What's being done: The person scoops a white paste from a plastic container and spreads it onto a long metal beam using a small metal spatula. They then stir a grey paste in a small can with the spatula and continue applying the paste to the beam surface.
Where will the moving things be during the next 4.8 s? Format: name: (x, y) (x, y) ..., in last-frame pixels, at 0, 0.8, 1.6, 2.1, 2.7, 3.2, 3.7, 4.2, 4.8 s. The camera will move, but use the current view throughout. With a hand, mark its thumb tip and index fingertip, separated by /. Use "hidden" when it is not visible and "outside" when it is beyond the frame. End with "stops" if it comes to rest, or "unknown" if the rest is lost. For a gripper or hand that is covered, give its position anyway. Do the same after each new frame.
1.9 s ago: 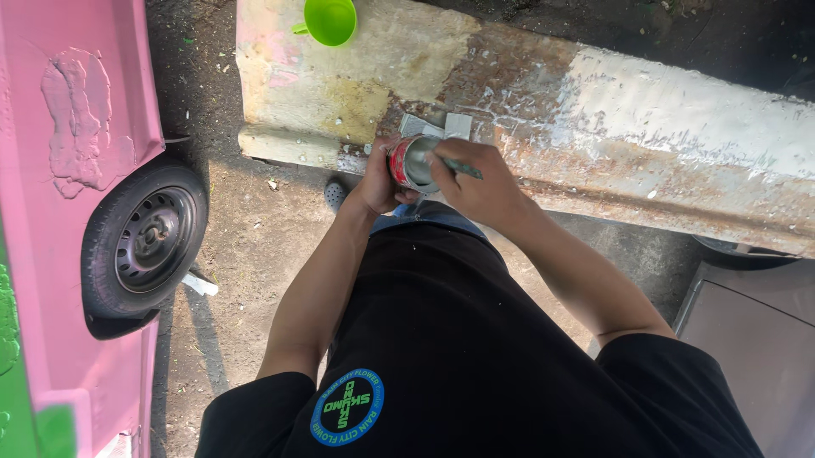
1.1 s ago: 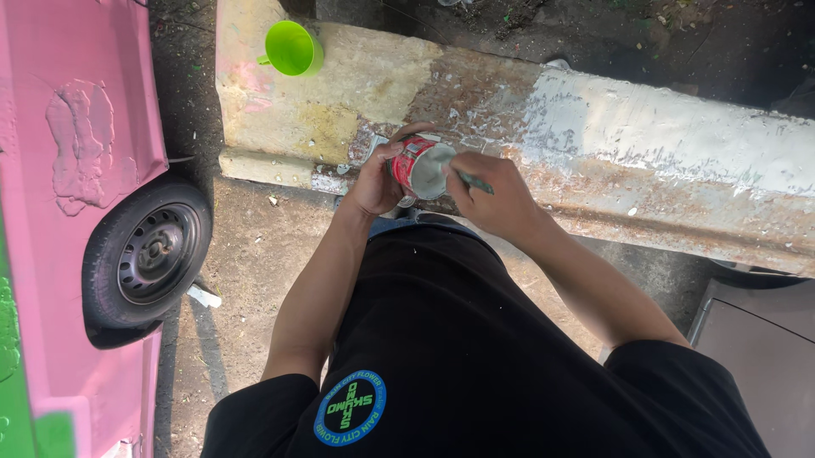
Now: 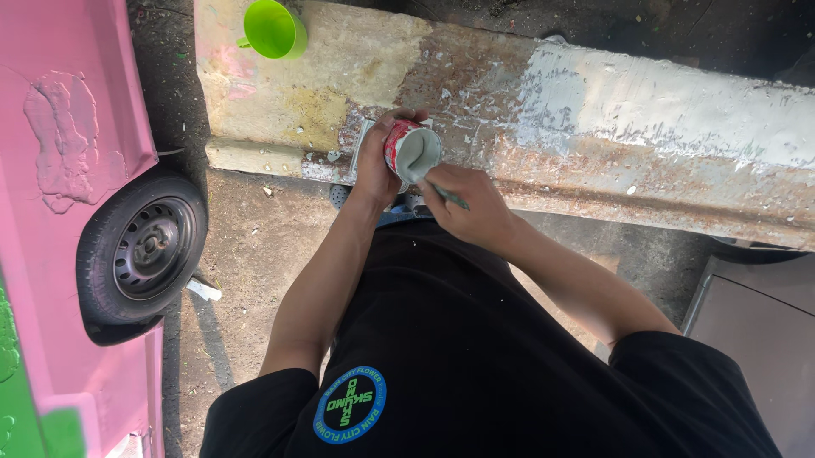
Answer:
green-handled spatula: (436, 187) (448, 161) (428, 189) (442, 162) (433, 171) (435, 165) (414, 184) (433, 161) (425, 181)
left hand: (388, 121)/(412, 112) (388, 115)/(410, 112) (371, 116)/(401, 117) (371, 121)/(397, 123) (368, 127)/(390, 125) (368, 127)/(391, 128) (370, 123)/(398, 127) (374, 126)/(401, 129) (374, 136)/(402, 129)
right hand: (424, 173)/(427, 172) (433, 161)/(438, 165) (418, 175)/(422, 171) (423, 167)/(431, 173) (418, 174)/(424, 177) (412, 165)/(418, 169) (406, 177)/(413, 178) (417, 164)/(424, 164) (419, 173)/(423, 171)

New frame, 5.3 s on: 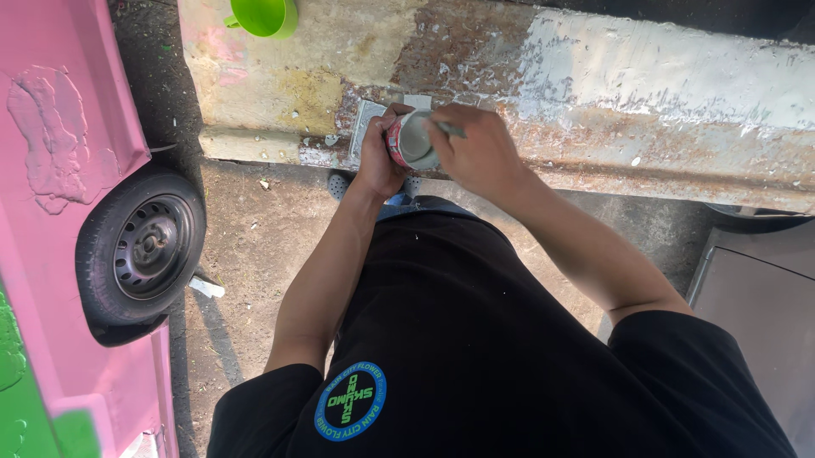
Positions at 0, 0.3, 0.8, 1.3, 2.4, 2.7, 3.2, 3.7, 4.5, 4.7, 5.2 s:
small red can of grey paste: (414, 140) (418, 138) (413, 135) (410, 140) (416, 144) (417, 147) (413, 137) (406, 126) (392, 135) stops
green-handled spatula: (437, 125) (441, 116) (438, 141) (448, 120) (444, 141) (443, 140) (426, 150) (443, 115) (416, 150) stops
left hand: (390, 117)/(413, 115) (394, 116)/(417, 113) (384, 119)/(413, 109) (376, 116)/(412, 114) (388, 102)/(431, 123) (388, 104)/(429, 127) (385, 99)/(425, 116) (372, 105)/(409, 97) (367, 109)/(394, 94) (361, 106)/(394, 97) (353, 105)/(381, 87)
right hand: (428, 131)/(436, 132) (437, 122)/(446, 129) (425, 142)/(438, 150) (435, 130)/(432, 131) (431, 140)/(438, 138) (425, 139)/(436, 139) (418, 142)/(423, 144) (430, 124)/(431, 124) (409, 144)/(418, 147) (403, 147)/(408, 148) (408, 149)/(415, 149)

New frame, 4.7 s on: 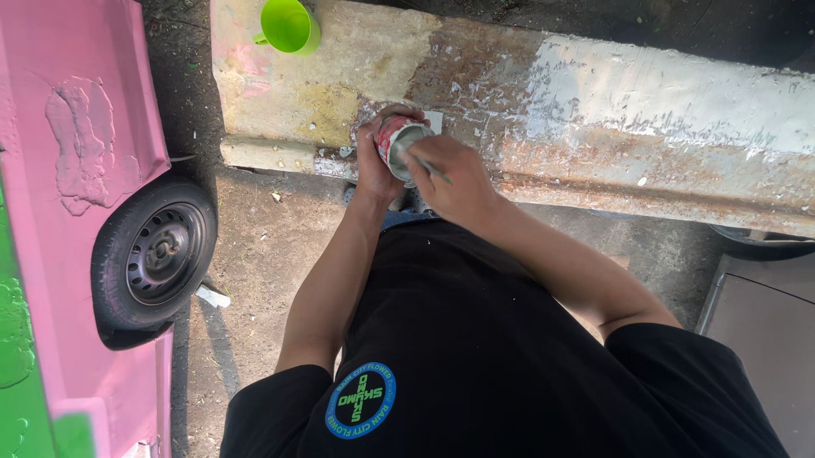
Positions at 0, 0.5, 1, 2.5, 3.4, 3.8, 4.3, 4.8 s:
green-handled spatula: (420, 160) (423, 165) (445, 143) (433, 131) (438, 144) (444, 117) (447, 144) (440, 132)
right hand: (413, 158)/(419, 160) (419, 161)/(425, 161) (435, 146)/(443, 148) (420, 144)/(429, 145) (427, 144)/(435, 142) (435, 129)/(443, 133) (432, 142)/(441, 151) (431, 134)/(433, 139)

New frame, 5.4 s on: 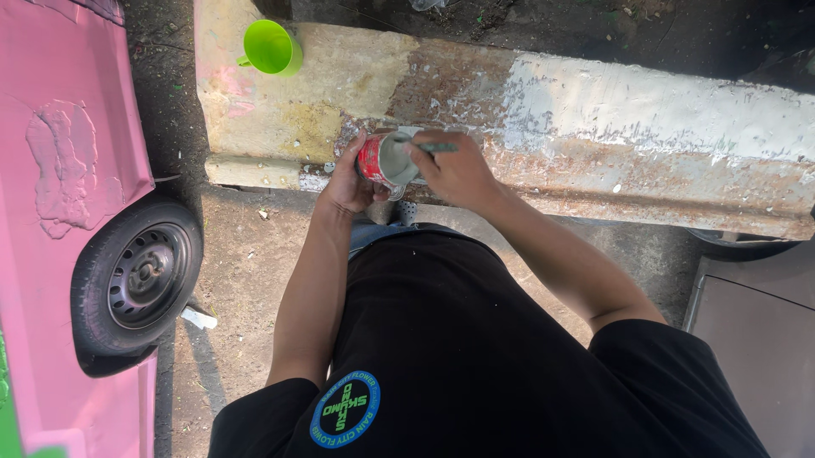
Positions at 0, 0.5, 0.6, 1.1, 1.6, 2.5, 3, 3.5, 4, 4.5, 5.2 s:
green-handled spatula: (419, 145) (427, 150) (419, 150) (421, 152) (416, 163) (404, 167) (407, 148) (405, 172) (392, 163) (417, 147) (395, 143)
left hand: (356, 130)/(390, 141) (351, 146)/(384, 139) (356, 143)/(387, 139) (354, 137)/(388, 153) (352, 140)/(385, 144) (351, 140)/(384, 153) (352, 138)/(389, 157) (359, 135)/(393, 149) (360, 142)/(399, 162) (365, 139)/(404, 162) (380, 135)/(402, 164)
right hand: (413, 150)/(417, 157) (412, 156)/(419, 160) (409, 158)/(415, 162) (407, 159)/(418, 159) (407, 163)/(413, 166) (395, 167)/(403, 168) (398, 156)/(407, 159) (395, 170)/(400, 169) (393, 167)/(393, 162) (408, 156)/(420, 161) (384, 152)/(389, 144)

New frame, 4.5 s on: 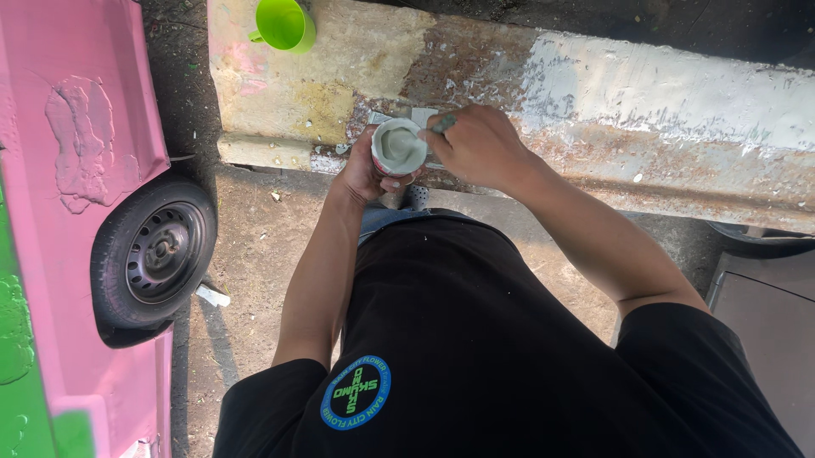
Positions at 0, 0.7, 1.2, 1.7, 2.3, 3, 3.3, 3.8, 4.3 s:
small red can of grey paste: (399, 149) (408, 152) (399, 135) (408, 114) (392, 136) (378, 137) (368, 141) (344, 147) (322, 132)
green-handled spatula: (432, 129) (409, 123) (439, 122) (453, 151) (445, 135) (460, 141) (473, 138) (392, 122) (364, 123)
left hand: (379, 120)/(417, 145) (394, 116)/(415, 147) (377, 102)/(401, 131) (368, 116)/(394, 88) (355, 99)/(408, 129) (357, 105)/(394, 132) (341, 108)/(386, 119) (319, 115)/(360, 118) (299, 96)/(319, 105)
right hand: (422, 138)/(434, 144) (398, 133)/(403, 125) (436, 126)/(450, 127) (442, 139)/(435, 157) (434, 143)/(446, 144) (451, 142)/(452, 153) (470, 130)/(464, 150) (401, 102)/(380, 120) (372, 92)/(341, 102)

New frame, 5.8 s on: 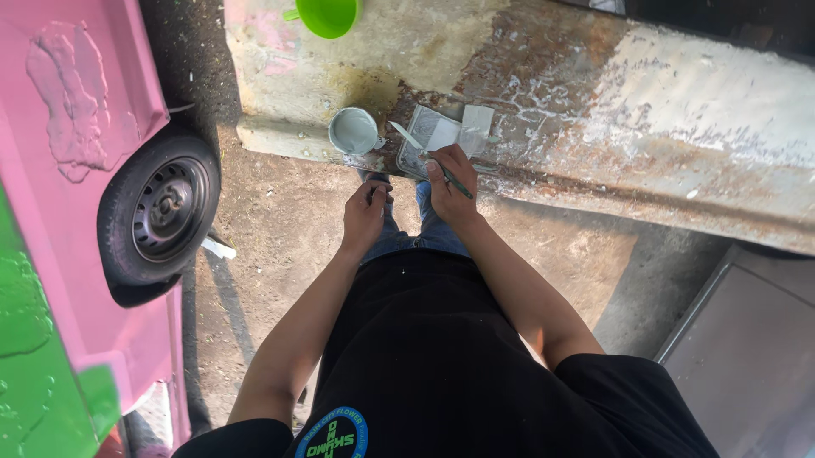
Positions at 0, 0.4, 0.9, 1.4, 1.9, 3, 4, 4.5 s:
green-handled spatula: (432, 160) (465, 148) (493, 137) (392, 139) (389, 141) (393, 140) (352, 158) (373, 145)
clear square plastic tray: (428, 142) (428, 142) (429, 169) (318, 158) (325, 146) (308, 150) (329, 141) (310, 149)
left hand: (382, 187)/(390, 188) (406, 165)/(388, 144) (386, 183)/(383, 177) (256, 148)/(257, 139) (266, 134)/(269, 125) (237, 126)/(245, 115) (255, 111)/(266, 101) (245, 124)/(250, 114)
right hand: (427, 157)/(423, 151) (459, 121)/(447, 125) (508, 114)/(480, 115) (384, 137)/(392, 133) (377, 121)/(380, 124) (386, 121)/(380, 114) (361, 146)/(354, 139) (354, 130)/(358, 120)

